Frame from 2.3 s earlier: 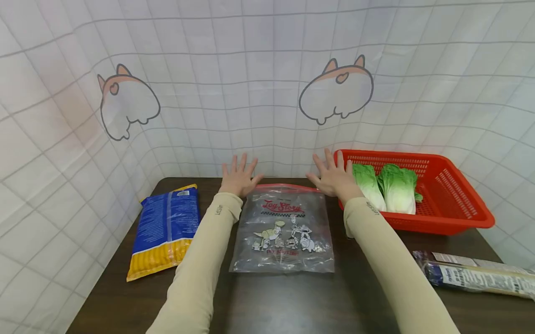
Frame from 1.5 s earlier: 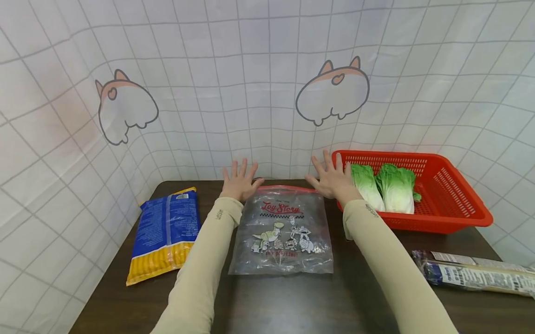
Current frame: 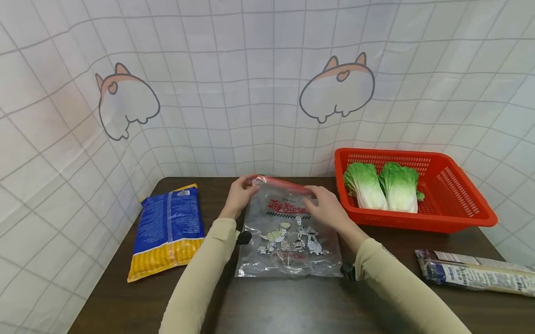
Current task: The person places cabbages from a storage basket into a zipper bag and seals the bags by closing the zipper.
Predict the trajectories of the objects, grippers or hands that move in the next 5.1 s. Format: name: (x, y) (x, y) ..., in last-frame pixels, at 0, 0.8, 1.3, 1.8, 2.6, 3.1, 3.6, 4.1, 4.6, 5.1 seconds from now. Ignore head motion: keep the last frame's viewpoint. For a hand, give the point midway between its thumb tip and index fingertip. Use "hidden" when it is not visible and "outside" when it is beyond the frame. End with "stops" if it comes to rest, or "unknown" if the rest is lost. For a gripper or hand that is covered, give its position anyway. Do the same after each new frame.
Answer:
clear zipper bag with red zip: (288, 228) (289, 235) (295, 247) (304, 237) (262, 180) (270, 193) (270, 189) (277, 189) (278, 194) (276, 194)
left hand: (258, 180) (266, 177) (281, 189) (280, 191) (295, 171) (278, 180) (288, 169) (287, 177) (276, 187) (276, 186)
right hand: (302, 192) (299, 190) (295, 197) (302, 195) (296, 181) (309, 202) (310, 191) (315, 188) (314, 191) (342, 172)

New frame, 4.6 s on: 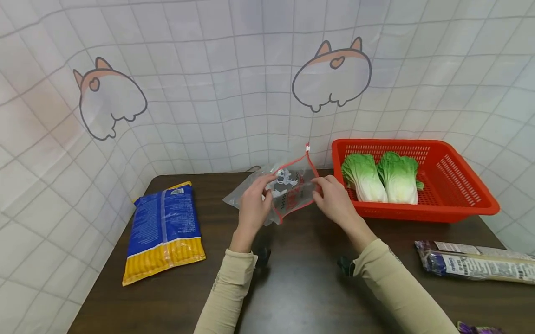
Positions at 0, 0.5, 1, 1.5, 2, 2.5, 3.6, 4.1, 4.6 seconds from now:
right hand: (311, 186) (340, 166) (363, 160) (375, 152) (371, 161) (364, 171) (356, 183) (359, 175) (364, 169)

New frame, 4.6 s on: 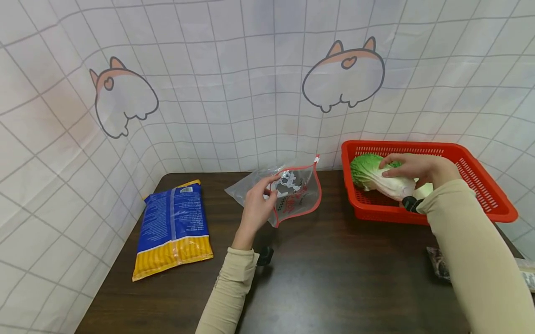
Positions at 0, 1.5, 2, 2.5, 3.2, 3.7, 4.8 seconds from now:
green and white napa cabbage: (382, 177) (367, 142) (352, 150) (334, 165) (323, 182) (324, 189) (319, 187)
right hand: (374, 171) (376, 148) (371, 163) (354, 175) (339, 190) (341, 193) (338, 187)

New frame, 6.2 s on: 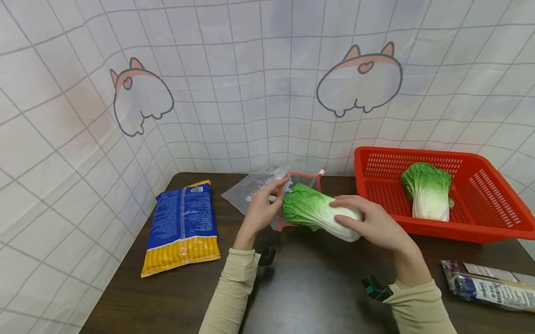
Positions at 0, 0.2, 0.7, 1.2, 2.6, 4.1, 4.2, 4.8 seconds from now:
green and white napa cabbage: (320, 212) (323, 207) (323, 207) (320, 201) (314, 201) stops
left hand: (284, 187) (286, 188) (292, 191) (294, 192) (297, 194) (297, 194) (296, 194) (301, 198)
right hand: (330, 211) (334, 204) (331, 203) (325, 200) (322, 203) stops

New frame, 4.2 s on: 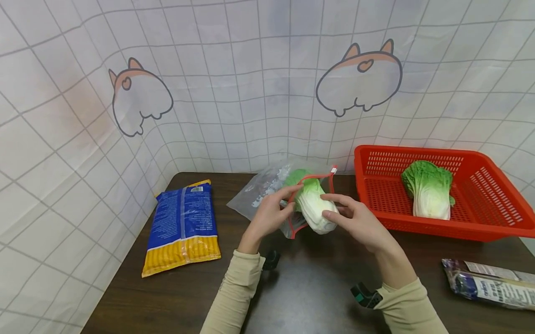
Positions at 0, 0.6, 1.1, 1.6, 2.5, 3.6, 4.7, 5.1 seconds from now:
right hand: (319, 205) (317, 203) (315, 204) (315, 204) (315, 205) (316, 203) (315, 204) (338, 189)

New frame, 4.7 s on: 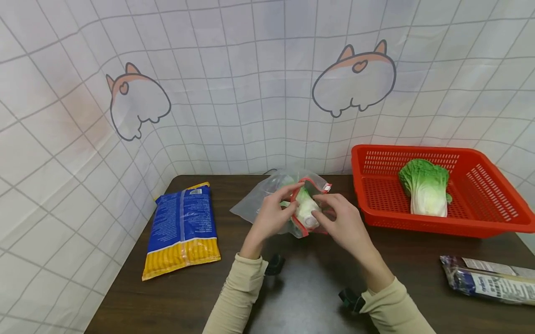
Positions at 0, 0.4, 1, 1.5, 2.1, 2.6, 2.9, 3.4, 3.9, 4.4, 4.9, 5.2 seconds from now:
clear zipper bag with red zip: (283, 199) (285, 202) (286, 204) (289, 209) (291, 210) (302, 198) (300, 195) (302, 195) (304, 188) (306, 186) (305, 191) (306, 191)
green and white napa cabbage: (303, 204) (303, 208) (302, 208) (304, 213) (305, 217) (299, 202) (294, 200) (299, 202) (298, 195) (294, 192) (297, 199) (294, 195)
left hand: (299, 192) (295, 189) (293, 188) (296, 190) (298, 191) (278, 182) (267, 185) (271, 195) (268, 194) (263, 183) (267, 187) (254, 170)
right hand: (312, 204) (335, 189) (336, 191) (328, 198) (327, 200) (348, 180) (345, 182) (344, 182) (346, 180) (356, 179) (349, 183) (361, 168)

